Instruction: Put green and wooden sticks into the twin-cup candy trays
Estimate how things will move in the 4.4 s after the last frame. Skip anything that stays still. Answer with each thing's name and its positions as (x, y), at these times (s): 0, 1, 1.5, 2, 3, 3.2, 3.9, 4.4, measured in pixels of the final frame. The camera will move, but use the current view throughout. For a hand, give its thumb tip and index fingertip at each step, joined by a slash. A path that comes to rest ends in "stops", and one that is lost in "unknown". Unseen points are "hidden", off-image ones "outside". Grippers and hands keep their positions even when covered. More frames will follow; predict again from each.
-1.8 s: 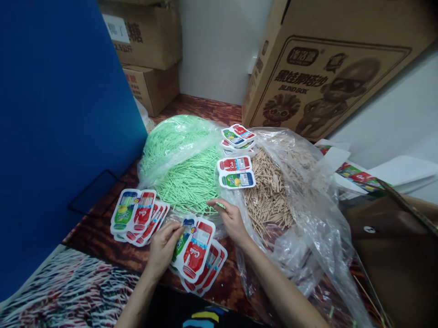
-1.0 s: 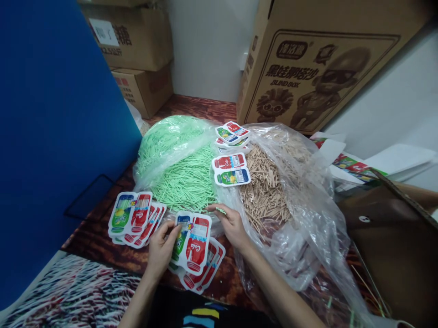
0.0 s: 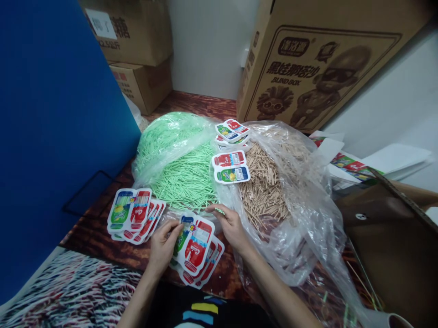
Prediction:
twin-bottle candy pouch: (192, 242) (214, 246) (215, 246) (216, 240) (216, 234) (216, 234) (214, 229) (222, 241)
small bunch of green sticks: (220, 211) (223, 205) (229, 207) (217, 208) hidden hidden hidden hidden
left hand: (182, 228)/(182, 229) (204, 225)/(206, 228) (205, 225)/(207, 228) (205, 222)/(205, 221) (206, 221)/(206, 220) (207, 221)/(206, 221) (213, 235)/(210, 225) (219, 236)/(219, 239)
right hand: (214, 211)/(207, 211) (222, 196)/(221, 199) (228, 201)/(226, 204) (221, 220)/(217, 204) (222, 222)/(216, 221) (221, 223)/(216, 220) (226, 229)/(228, 236) (227, 227)/(235, 238)

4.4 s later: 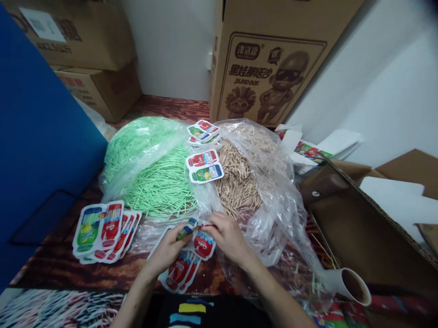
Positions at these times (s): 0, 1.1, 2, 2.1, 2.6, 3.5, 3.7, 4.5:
twin-bottle candy pouch: (198, 239) (202, 238) (208, 239) (207, 238) (204, 241) (201, 243) (203, 243) (206, 243)
left hand: (195, 235)/(196, 238) (200, 230)/(200, 235) (210, 234)/(210, 236) (209, 234)/(208, 236) (204, 236)/(204, 238) (203, 239)/(202, 239) (206, 239)/(203, 240) (208, 238)/(205, 241)
right hand: (202, 224)/(210, 233) (208, 229)/(211, 230) (233, 216)/(231, 220) (251, 205)/(247, 208) (252, 198)/(247, 194) (251, 202)/(248, 203) (252, 199)/(248, 202) (248, 205)/(247, 200)

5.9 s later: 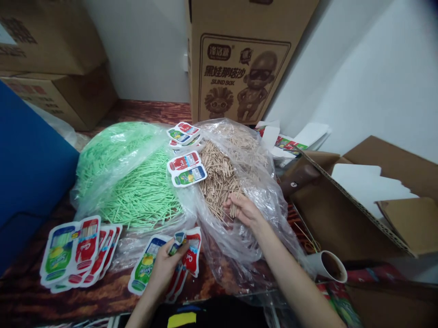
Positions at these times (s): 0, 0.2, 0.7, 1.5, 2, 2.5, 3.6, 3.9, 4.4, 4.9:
twin-bottle candy pouch: (189, 249) (189, 249) (193, 249) (185, 250) (182, 252) (184, 252) (170, 244) (152, 247) (128, 270) (89, 283)
small bunch of brown sticks: (233, 210) (231, 211) (231, 219) (217, 221) (206, 223) (206, 225) (178, 213) (156, 223) hidden hidden
left hand: (190, 246)/(187, 248) (191, 246)/(187, 248) (195, 245)/(192, 247) (188, 243)/(185, 250) (184, 246)/(184, 246) (185, 246)/(185, 246) (171, 238)/(172, 235) (150, 243)/(154, 235) (133, 265)/(136, 264) (93, 274)/(97, 270)
right hand: (230, 195)/(230, 199) (230, 206)/(229, 205) (230, 217)/(225, 215) (211, 221)/(203, 222) (200, 222)/(192, 226) (198, 223)/(191, 227) (170, 214)/(172, 216) (159, 228)/(156, 216) (133, 262)/(129, 266) (92, 273)/(90, 282)

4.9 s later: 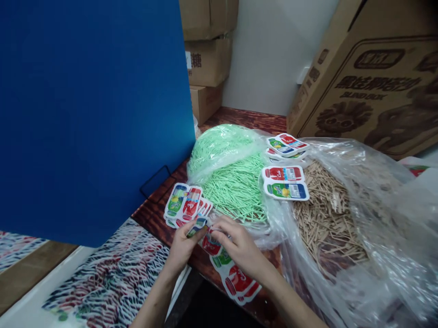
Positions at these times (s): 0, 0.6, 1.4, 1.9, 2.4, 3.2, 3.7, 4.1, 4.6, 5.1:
twin-bottle candy pouch: (206, 234) (185, 206) (186, 227) hidden hidden hidden hidden hidden hidden hidden
stack of twin-bottle candy pouches: (186, 205) (186, 205) (186, 225) (177, 223) (182, 226) (121, 308) outside outside outside outside
left hand: (206, 229)/(204, 228) (181, 200)/(180, 191) (182, 219)/(174, 204) (177, 232)/(174, 214) (183, 233)/(176, 215) (119, 311)/(125, 285) unknown
right hand: (216, 229)/(212, 234) (206, 196)/(201, 189) (192, 222)/(199, 208) (192, 233)/(193, 204) (189, 234)/(188, 216) (169, 308)/(162, 269) (173, 305)/(165, 291) (172, 309)/(163, 296) (173, 310)/(165, 299) (175, 306)/(167, 297)

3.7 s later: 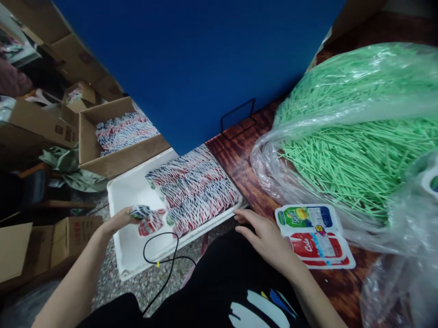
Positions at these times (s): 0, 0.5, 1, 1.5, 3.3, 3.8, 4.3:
stack of twin-bottle candy pouches: (166, 225) (150, 233) (145, 213) (148, 208) hidden hidden hidden
right hand: (239, 226)/(232, 213) (235, 227)/(227, 214) (234, 228)/(227, 217) (234, 226)/(227, 216) (234, 223)/(227, 213) (242, 222)/(233, 211) (350, 258)/(332, 242)

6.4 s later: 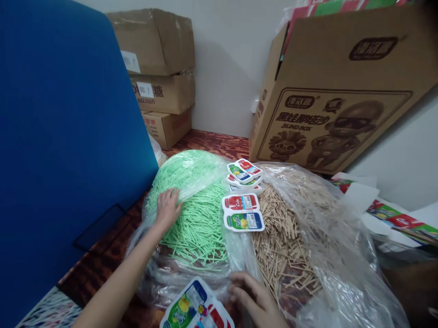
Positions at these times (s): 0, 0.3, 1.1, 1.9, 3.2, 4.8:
left hand: (179, 203)/(180, 193) (168, 193)/(172, 192) (191, 230)/(199, 222) (173, 221)/(165, 214) (178, 208)/(171, 204) unknown
right hand: (233, 287)/(227, 281) (201, 254)/(194, 252) (190, 188)/(195, 181) (193, 183)/(195, 181) (188, 191)/(190, 184) (181, 188)/(186, 182)

